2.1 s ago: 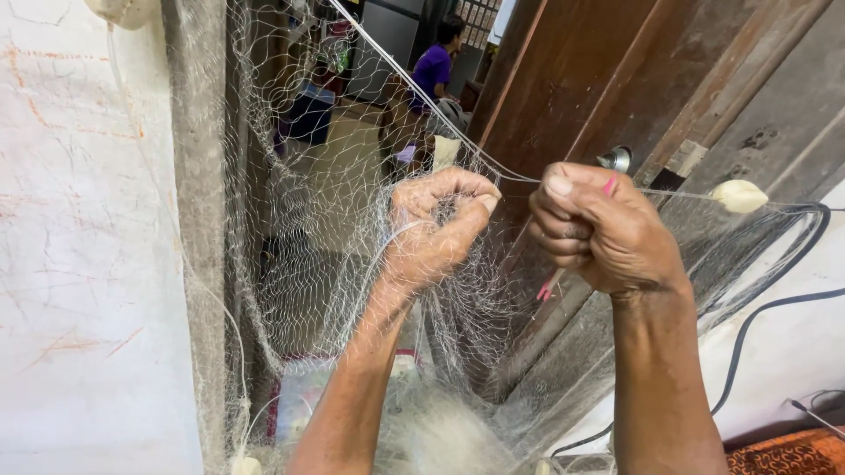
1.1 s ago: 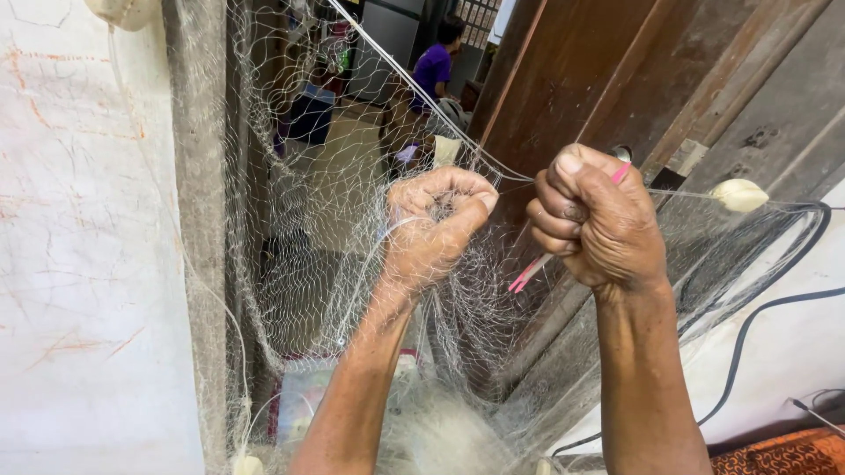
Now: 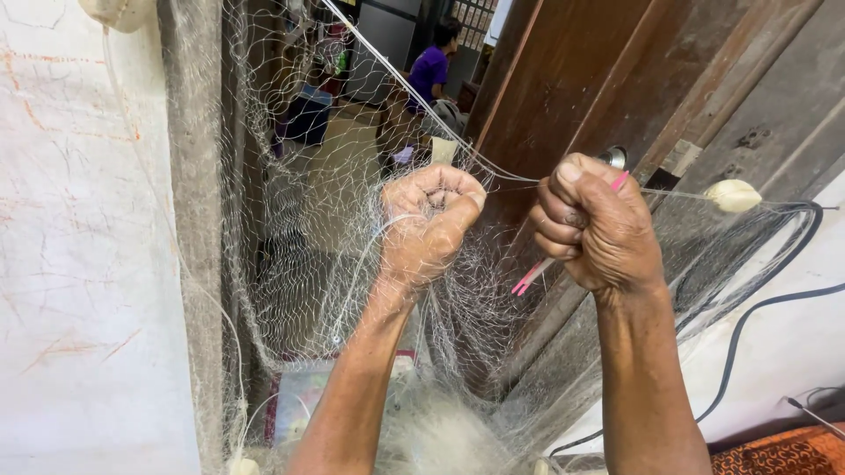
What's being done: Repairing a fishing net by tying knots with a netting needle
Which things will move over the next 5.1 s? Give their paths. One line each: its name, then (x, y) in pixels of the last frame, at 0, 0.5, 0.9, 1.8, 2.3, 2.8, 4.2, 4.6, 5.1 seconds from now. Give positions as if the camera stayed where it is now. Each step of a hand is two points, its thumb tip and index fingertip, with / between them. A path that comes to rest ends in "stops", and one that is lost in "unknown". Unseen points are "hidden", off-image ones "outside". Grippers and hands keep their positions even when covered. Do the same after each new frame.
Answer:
pink netting needle: (573, 232) (576, 236) (574, 237) (611, 276) (626, 291) (598, 348) hidden (586, 254) (538, 216)
nylon fishing net with floats: (425, 270) (428, 272) (428, 274) (435, 273) (442, 273) (445, 273) (436, 279) stops
cream flat mesh gauge: (442, 152) (442, 152) (443, 153) (457, 154) (467, 153) (465, 151) stops
left hand: (483, 204)/(486, 201) (483, 199)/(488, 196) (482, 199)/(488, 195) (486, 199)/(492, 198) (487, 201)/(495, 199) (527, 218)/(505, 208) (453, 166)/(485, 194) (460, 169)/(489, 193) (455, 165)/(491, 187)
right hand: (560, 164)/(584, 205) (562, 170)/(591, 209) (565, 172)/(592, 212) (599, 214)/(617, 254) (595, 239)/(605, 273) (553, 318)/(565, 353) unknown

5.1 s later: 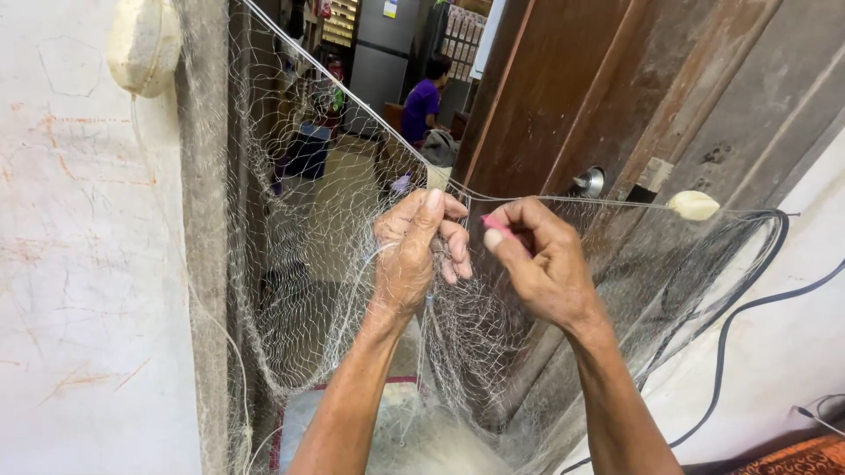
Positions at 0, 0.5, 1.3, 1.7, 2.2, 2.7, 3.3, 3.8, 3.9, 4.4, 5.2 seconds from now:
pink netting needle: (508, 232) (527, 262) (523, 257) (513, 262) (515, 258) (542, 249) (532, 246) (520, 231) (517, 232) (534, 257) (527, 243)
cream flat mesh gauge: (437, 178) (433, 180) (431, 181) (428, 181) (428, 181) (428, 181) (423, 183) stops
left hand: (432, 192)/(465, 209) (418, 191)/(450, 202) (412, 191)/(446, 204) (409, 191)/(444, 203) (428, 196)/(461, 206) (435, 201)/(461, 204) (459, 240)/(463, 209) (465, 246)/(463, 210) (457, 249)/(460, 210) (464, 227)/(468, 217) (461, 222)/(461, 220)
right hand: (492, 232)/(488, 226) (486, 255)/(488, 259) (489, 246)/(492, 251) (475, 252)/(479, 258) (472, 251)/(478, 254) (492, 233)/(498, 215) (512, 194)/(511, 207) (463, 223)/(480, 245) (460, 234)/(473, 245) (487, 225)/(488, 236) (488, 206)/(489, 211)

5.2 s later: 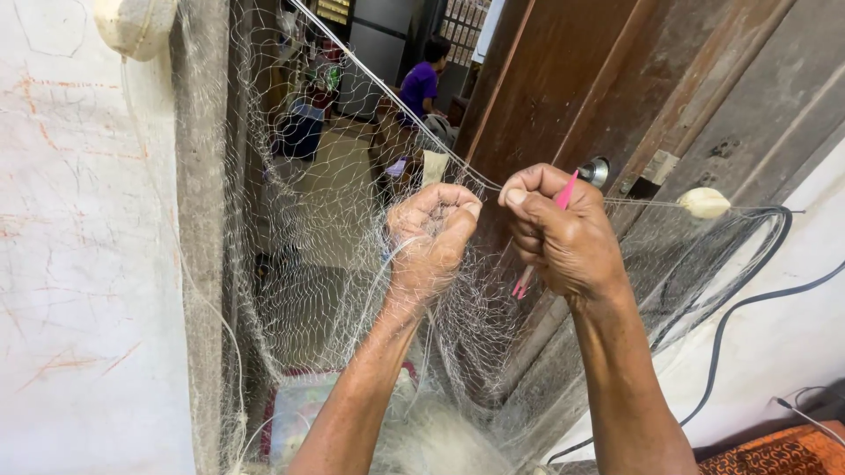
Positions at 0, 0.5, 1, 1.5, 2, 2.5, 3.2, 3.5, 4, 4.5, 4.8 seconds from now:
pink netting needle: (545, 234) (546, 234) (555, 233) (543, 225) (533, 233) (523, 228) (552, 224) (550, 223) (568, 230) (532, 229) (527, 246)
right hand: (506, 193)/(507, 198) (508, 192)/(505, 197) (530, 188)/(528, 198) (489, 215)/(486, 196) (487, 209)/(484, 209) (483, 202)/(483, 213) (504, 205)/(505, 215) (509, 197)/(509, 209) (515, 213)/(517, 214) (533, 227)/(513, 219) (501, 233)/(507, 232)

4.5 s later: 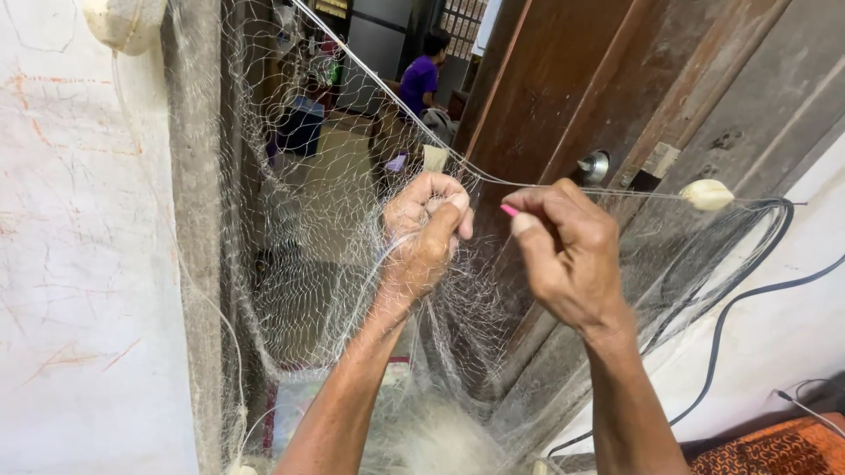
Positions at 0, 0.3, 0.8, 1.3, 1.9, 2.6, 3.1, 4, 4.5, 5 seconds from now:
pink netting needle: (528, 222) (523, 239) (523, 238) (498, 221) (703, 173) (603, 246) (666, 229) (640, 275) (710, 228) (664, 224)
right hand: (529, 219)/(510, 212) (497, 226)/(503, 225) (501, 222)/(505, 222) (479, 203)/(489, 188) (755, 147)/(771, 149) (545, 267)/(554, 279) (594, 231)/(606, 257) (581, 295)/(573, 307) (679, 203)/(651, 219) (618, 185)/(607, 190)

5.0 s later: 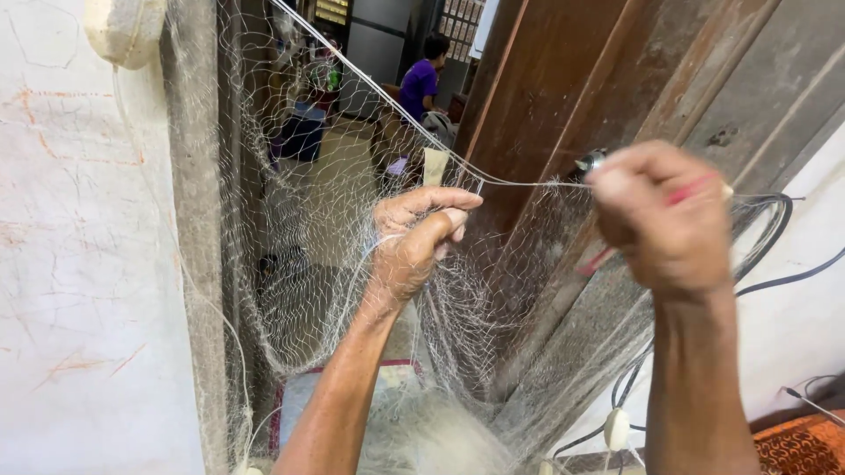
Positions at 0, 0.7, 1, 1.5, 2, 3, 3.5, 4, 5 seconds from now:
pink netting needle: (650, 222) (568, 239) (573, 243) (595, 226) (605, 230) (720, 229) (726, 265) (740, 277) (738, 343)
right hand: (604, 184)/(593, 189) (513, 219)/(510, 222) (527, 213)/(526, 220) (580, 172)/(565, 182) (577, 182)/(568, 199) (701, 189)/(654, 190) outside/(800, 203) outside (783, 334)/(805, 363)

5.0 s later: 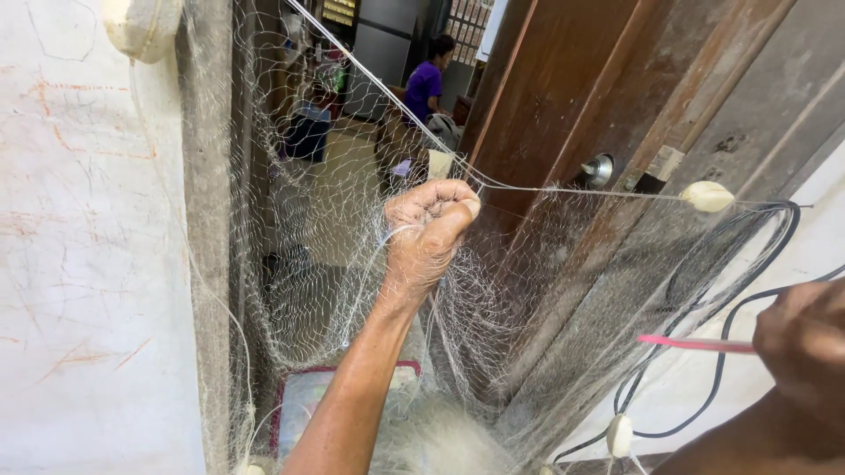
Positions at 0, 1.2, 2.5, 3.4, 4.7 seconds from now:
pink netting needle: (739, 347) (522, 234) (507, 227) (493, 222) hidden
left hand: (475, 202)/(477, 211) (481, 206)/(483, 195) stops
right hand: (784, 339)/(805, 367) (499, 232)/(502, 215) (510, 228)/(520, 219) (498, 224)/(509, 214) (477, 220)/(467, 207)

